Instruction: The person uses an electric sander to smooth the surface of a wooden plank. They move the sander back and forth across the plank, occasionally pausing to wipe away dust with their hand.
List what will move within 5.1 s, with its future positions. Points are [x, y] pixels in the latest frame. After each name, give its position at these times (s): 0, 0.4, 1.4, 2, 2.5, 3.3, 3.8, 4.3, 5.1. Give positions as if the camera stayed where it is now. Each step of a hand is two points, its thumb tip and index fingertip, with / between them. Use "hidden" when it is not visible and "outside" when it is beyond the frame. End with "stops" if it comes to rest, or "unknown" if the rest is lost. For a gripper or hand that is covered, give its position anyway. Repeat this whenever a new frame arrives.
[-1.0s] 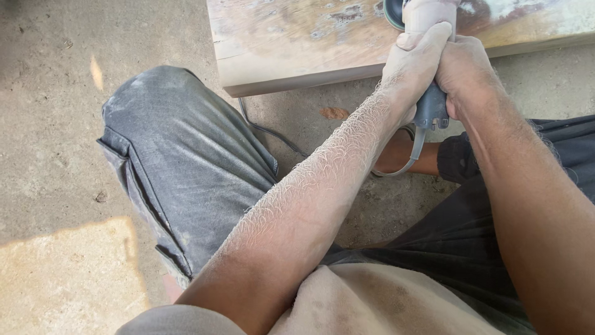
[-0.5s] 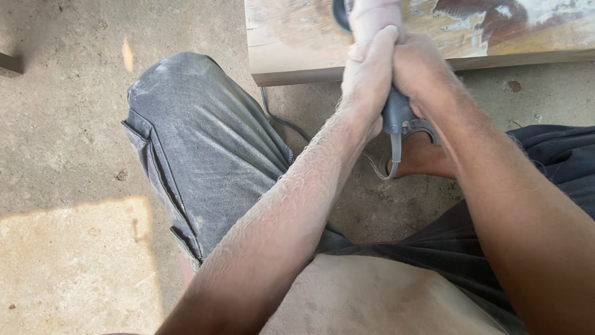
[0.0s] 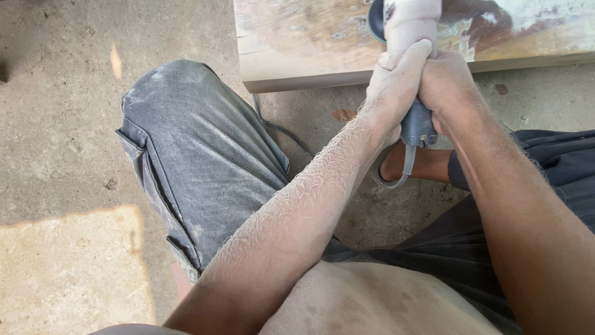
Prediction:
corded electric sander: [415, 58] [424, 53] [498, 57] [420, 58] [480, 66] [484, 61] [405, 49] [473, 50] [430, 30]
left hand: [426, 42]/[429, 54] [431, 41]/[431, 51] [521, 32]/[513, 51] [433, 35]/[436, 49] [503, 44]/[497, 59] [503, 38]/[495, 54] [416, 24]/[418, 34] [492, 26]/[491, 42] [444, 6]/[441, 27]
right hand: [397, 58]/[397, 65] [400, 57]/[399, 64] [481, 40]/[476, 47] [407, 49]/[405, 55] [475, 51]/[464, 58] [467, 47]/[464, 56] [391, 40]/[390, 48] [457, 34]/[453, 44] [414, 20]/[415, 31]

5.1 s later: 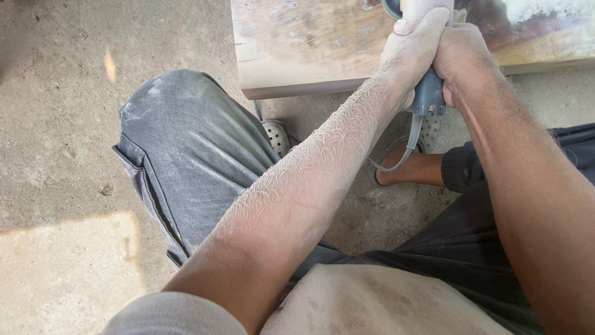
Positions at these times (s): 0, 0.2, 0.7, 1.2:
corded electric sander: [428, 37] [388, 37] [437, 37] [424, 44]
left hand: [443, 14]/[439, 34] [397, 13]/[406, 27] [451, 12]/[448, 28] [434, 20]/[437, 32]
right hand: [412, 28]/[413, 38] [374, 30]/[370, 36] [413, 30]/[415, 38] [401, 36]/[402, 41]

